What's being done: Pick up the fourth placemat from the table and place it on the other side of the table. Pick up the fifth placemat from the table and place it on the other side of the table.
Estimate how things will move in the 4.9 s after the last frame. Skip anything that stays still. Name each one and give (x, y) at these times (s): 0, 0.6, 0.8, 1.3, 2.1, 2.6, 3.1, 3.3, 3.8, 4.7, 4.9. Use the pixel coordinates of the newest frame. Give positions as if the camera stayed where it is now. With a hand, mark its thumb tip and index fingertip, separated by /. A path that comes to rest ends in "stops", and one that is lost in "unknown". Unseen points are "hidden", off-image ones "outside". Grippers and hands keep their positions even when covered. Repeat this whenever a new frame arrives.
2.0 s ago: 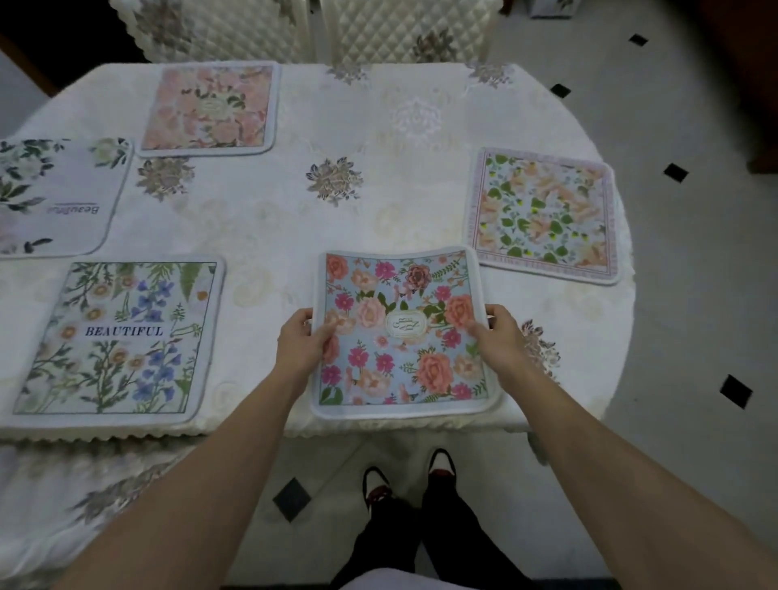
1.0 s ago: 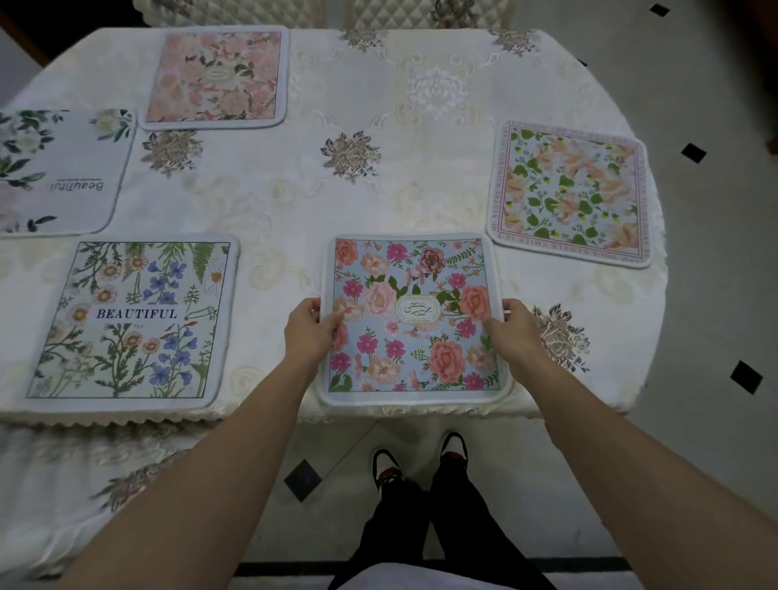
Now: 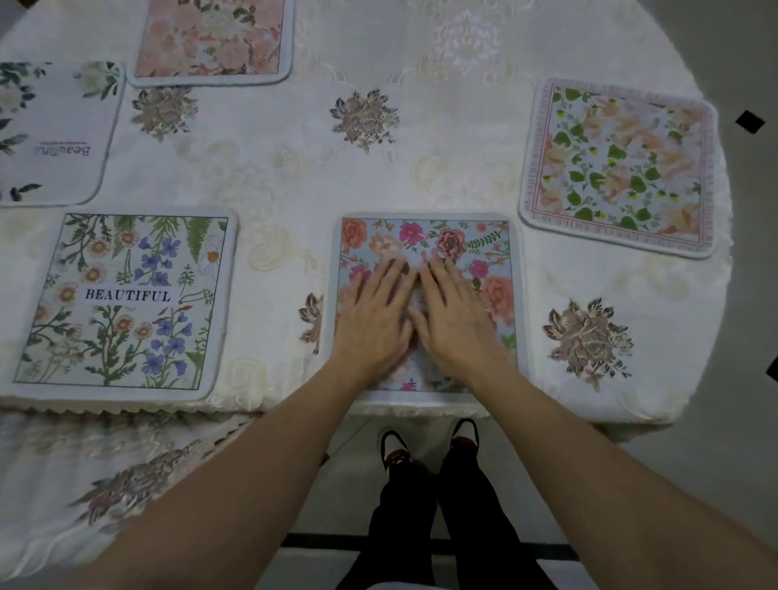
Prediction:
left hand: (412, 312)/(409, 270) (384, 303)/(362, 258) (399, 286)/(379, 234) (436, 270)/(403, 196) (742, 332)/(722, 258) outside outside outside outside outside (676, 67)/(612, 85)
right hand: (414, 307)/(429, 265) (472, 308)/(502, 260) (498, 284)/(516, 238) (524, 264)/(533, 200) outside outside outside outside outside outside (697, 10)/outside

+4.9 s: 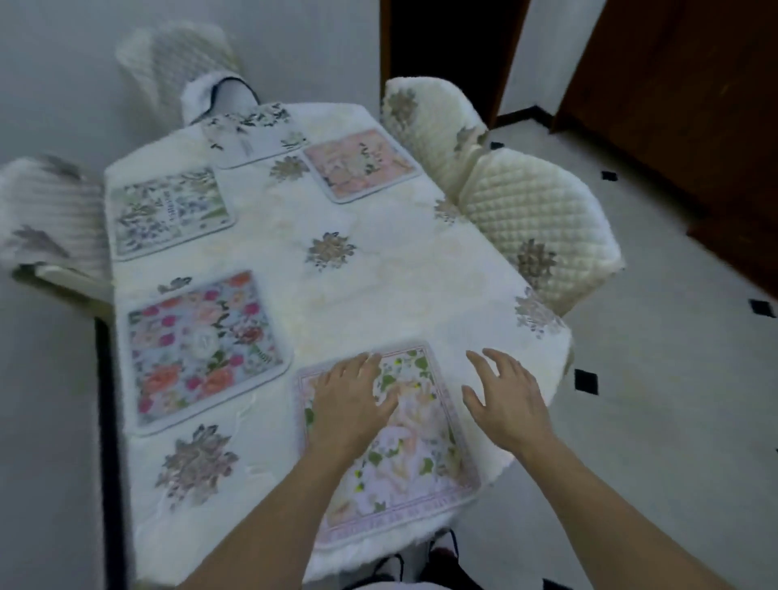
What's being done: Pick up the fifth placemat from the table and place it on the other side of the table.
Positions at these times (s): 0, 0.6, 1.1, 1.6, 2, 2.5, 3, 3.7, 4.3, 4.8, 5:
pink-bordered placemat with green leaves: (387, 438) (380, 434) (380, 430) (372, 346) (424, 313) (568, 364) (744, 486) outside outside (765, 187) (726, 163)
left hand: (393, 389)/(375, 360) (333, 456)/(294, 440) (321, 445)/(310, 440) (280, 344)/(281, 344) (329, 293)/(325, 302) (496, 303)/(495, 308) (673, 376)/(660, 379) outside outside (717, 150)/(712, 156) (683, 130)/(678, 136)
right hand: (465, 387)/(471, 352) (445, 412)/(455, 391) (437, 392)/(444, 397) (437, 289)/(433, 293) (492, 263)/(486, 265) (677, 360)/(665, 359) outside outside outside outside outside

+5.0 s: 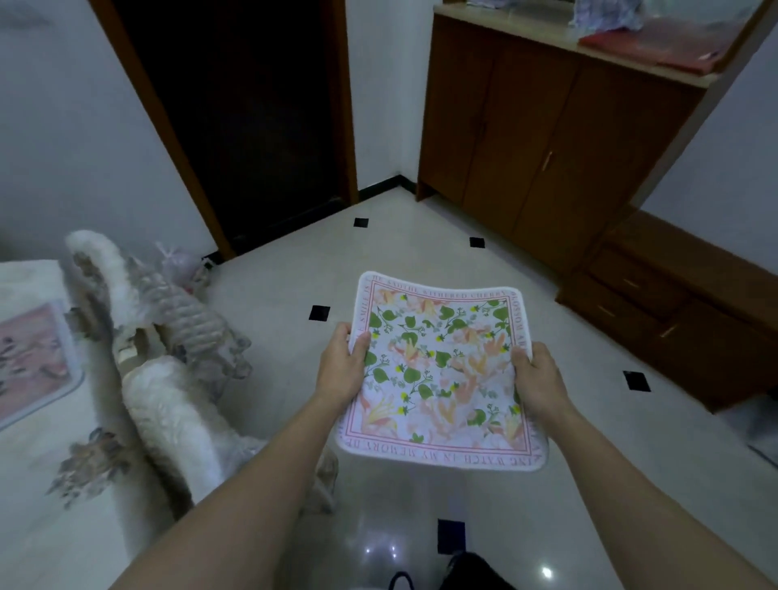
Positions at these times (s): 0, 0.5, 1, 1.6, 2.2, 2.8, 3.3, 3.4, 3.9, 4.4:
pink-bordered placemat with green leaves: (440, 370) (349, 271) (214, 264) outside outside outside outside stops
left hand: (366, 332)/(366, 338) (281, 260)/(282, 266) (134, 286)/(135, 295) outside outside outside outside outside outside outside
right hand: (517, 345)/(514, 354) (396, 241)/(397, 251) (238, 219)/(243, 230) outside outside outside outside outside outside outside

